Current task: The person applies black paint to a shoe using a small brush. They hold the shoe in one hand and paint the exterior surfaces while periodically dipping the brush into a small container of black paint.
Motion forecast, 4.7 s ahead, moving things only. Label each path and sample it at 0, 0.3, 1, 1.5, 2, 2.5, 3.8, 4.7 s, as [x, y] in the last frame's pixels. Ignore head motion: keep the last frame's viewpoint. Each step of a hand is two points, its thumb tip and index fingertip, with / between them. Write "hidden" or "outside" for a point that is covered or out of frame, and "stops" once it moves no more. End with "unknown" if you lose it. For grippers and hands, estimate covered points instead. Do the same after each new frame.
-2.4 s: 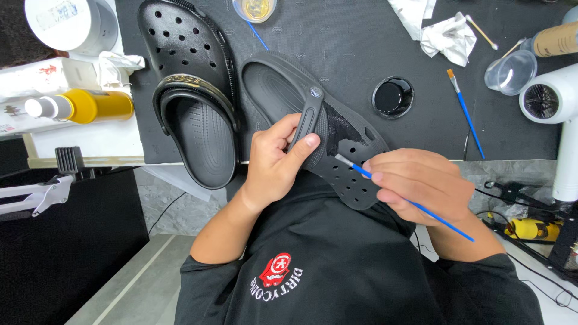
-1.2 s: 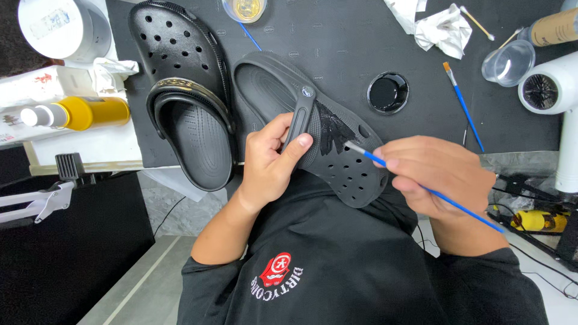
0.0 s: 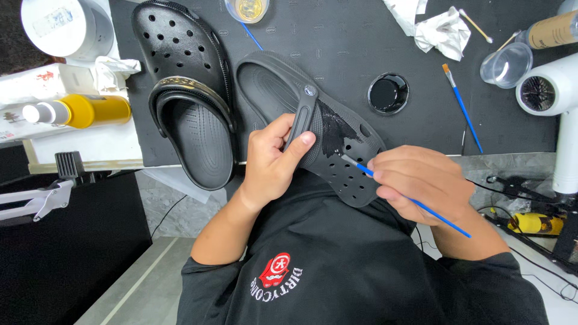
blue-handled paintbrush: [404, 195] [412, 182] [440, 177] [420, 175] [436, 175] [417, 147] [422, 135] [431, 162]
left hand: [311, 132]/[312, 127] [312, 131]/[311, 131] [311, 133]/[308, 139] [310, 132]/[308, 138] [311, 133]/[309, 134] [308, 132]/[307, 138] [306, 135]/[300, 143] [310, 130]/[306, 137]
right hand: [372, 183]/[378, 171] [376, 177]/[383, 163] [400, 162]/[401, 153] [389, 169]/[389, 154] [396, 167]/[394, 152] [383, 144]/[384, 131] [389, 125]/[389, 128] [392, 151]/[398, 146]

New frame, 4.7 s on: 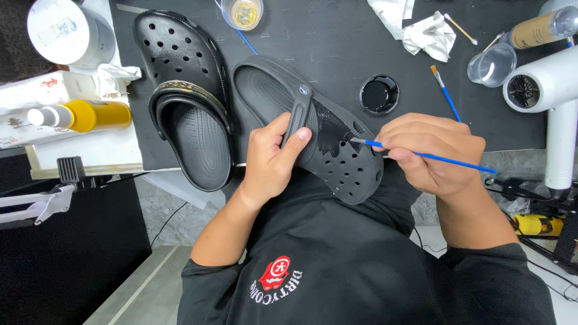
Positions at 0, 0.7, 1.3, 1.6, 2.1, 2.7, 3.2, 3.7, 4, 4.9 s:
blue-handled paintbrush: [422, 155] [416, 168] [404, 188] [401, 182] [398, 192] [424, 182] [412, 177] [395, 190] [377, 213] [375, 175]
right hand: [384, 146]/[390, 142] [377, 160]/[387, 154] [370, 176]/[375, 166] [371, 173]/[377, 161] [369, 186]/[375, 170] [385, 173]/[387, 158] [374, 169]/[379, 154] [360, 183]/[370, 169] [346, 203]/[357, 184] [347, 173]/[358, 155]

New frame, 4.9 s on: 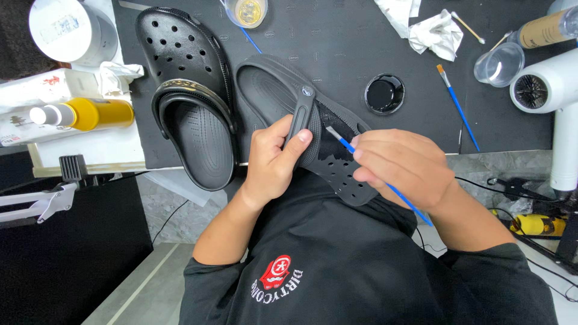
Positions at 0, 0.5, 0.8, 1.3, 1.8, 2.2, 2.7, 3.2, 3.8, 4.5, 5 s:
gray clog, partly painted black: [318, 128] [319, 127] [320, 127] [323, 125] [329, 127] [336, 128] [349, 127] [351, 129] [346, 154] [344, 164] [328, 166]
blue-handled paintbrush: [378, 176] [358, 220] [373, 204] [372, 212] [395, 213] [445, 197] [450, 194] [445, 207] [536, 198] [427, 93] [422, 88]
left hand: [308, 132]/[309, 137] [308, 130]/[308, 137] [311, 128]/[311, 134] [316, 124]/[311, 136] [323, 124]/[310, 133] [321, 108]/[294, 97] [309, 80]/[286, 79] [320, 131]/[330, 120] [321, 172]/[324, 168] [326, 192]/[327, 188] [298, 204]/[303, 172]
right hand: [350, 173]/[361, 155] [336, 219]/[347, 196] [344, 203]/[358, 182] [344, 210]/[357, 190] [361, 206]/[373, 187] [430, 196]/[423, 175] [463, 202]/[437, 187] [456, 217]/[430, 200] [544, 197]/[514, 180] [407, 84]/[410, 90] [405, 82]/[406, 90]

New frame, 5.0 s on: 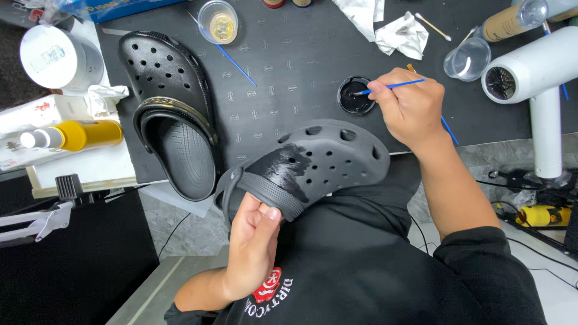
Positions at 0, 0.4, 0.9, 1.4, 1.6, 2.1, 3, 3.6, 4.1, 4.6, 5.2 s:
gray clog, partly painted black: [303, 170] [301, 170] [298, 170] [291, 181] [291, 182] [291, 181] [289, 181] [290, 178] [291, 180] [286, 169] [287, 164]
blue-handled paintbrush: [390, 87] [463, 103] [405, 160] [416, 195] [419, 207] [423, 203] [420, 201] [436, 197] [447, 205] [422, 210] [415, 210]
left hand: [274, 209]/[280, 177] [284, 203]/[287, 174] [299, 203]/[299, 170] [301, 225]/[297, 192] [303, 225]/[299, 193] [304, 226]/[299, 190] [306, 226]/[302, 194] [304, 222]/[297, 190] [308, 222]/[303, 188] [303, 211]/[298, 172] [297, 209]/[289, 171]
right hand: [373, 82]/[376, 89] [467, 92]/[445, 99] [400, 161]/[382, 153] [408, 198]/[395, 176] [411, 211]/[395, 186] [416, 207]/[404, 182] [410, 200]/[402, 177] [424, 192]/[416, 171] [436, 203]/[421, 180] [404, 207]/[400, 181] [395, 208]/[394, 184]

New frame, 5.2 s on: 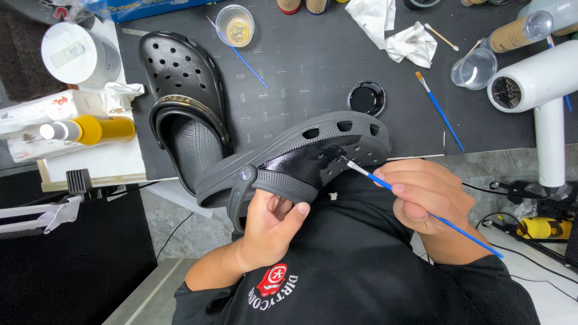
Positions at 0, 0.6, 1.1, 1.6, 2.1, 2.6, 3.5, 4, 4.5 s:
gray clog, partly painted black: [294, 162] [311, 160] [301, 163] stops
blue-handled paintbrush: [423, 208] [429, 225] [420, 225] [416, 222] [399, 225] [400, 232] [401, 223] [412, 219] [397, 221]
left hand: [303, 207]/[297, 169] [299, 206]/[295, 166] [305, 215]/[303, 180] [307, 213]/[304, 178] [314, 215]/[310, 188] stops
right hand: [404, 205]/[402, 183] [395, 214]/[401, 190] [397, 230]/[405, 199] [393, 220]/[402, 195] [378, 236]/[383, 202] [375, 236]/[382, 206] [374, 211]/[387, 197] [389, 219]/[393, 194] [377, 228]/[382, 199]

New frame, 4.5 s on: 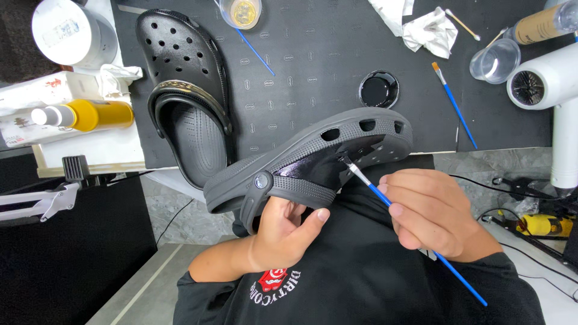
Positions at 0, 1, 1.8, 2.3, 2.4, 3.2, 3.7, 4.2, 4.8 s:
gray clog, partly painted black: [309, 161] [305, 169] [318, 147] [320, 144] [320, 144] [317, 145] [330, 138] [339, 127] [339, 125]
blue-handled paintbrush: [415, 230] [421, 246] [422, 242] [426, 240] [437, 242] [449, 209] [451, 216] [458, 222] [435, 214]
left hand: [324, 216]/[321, 188] [324, 224]/[321, 199] [320, 211]/[317, 183] [316, 202]/[311, 173] [316, 202]/[312, 172] [326, 205]/[325, 180] [316, 199]/[310, 168] [303, 186]/[299, 152] [301, 180]/[298, 143]
right hand: [392, 236]/[398, 205] [402, 259]/[407, 221] [401, 246]/[406, 215] [401, 234]/[400, 207] [405, 233]/[404, 206] [417, 207]/[407, 183] [426, 216]/[417, 189] [437, 225]/[420, 192] [417, 220]/[405, 189]

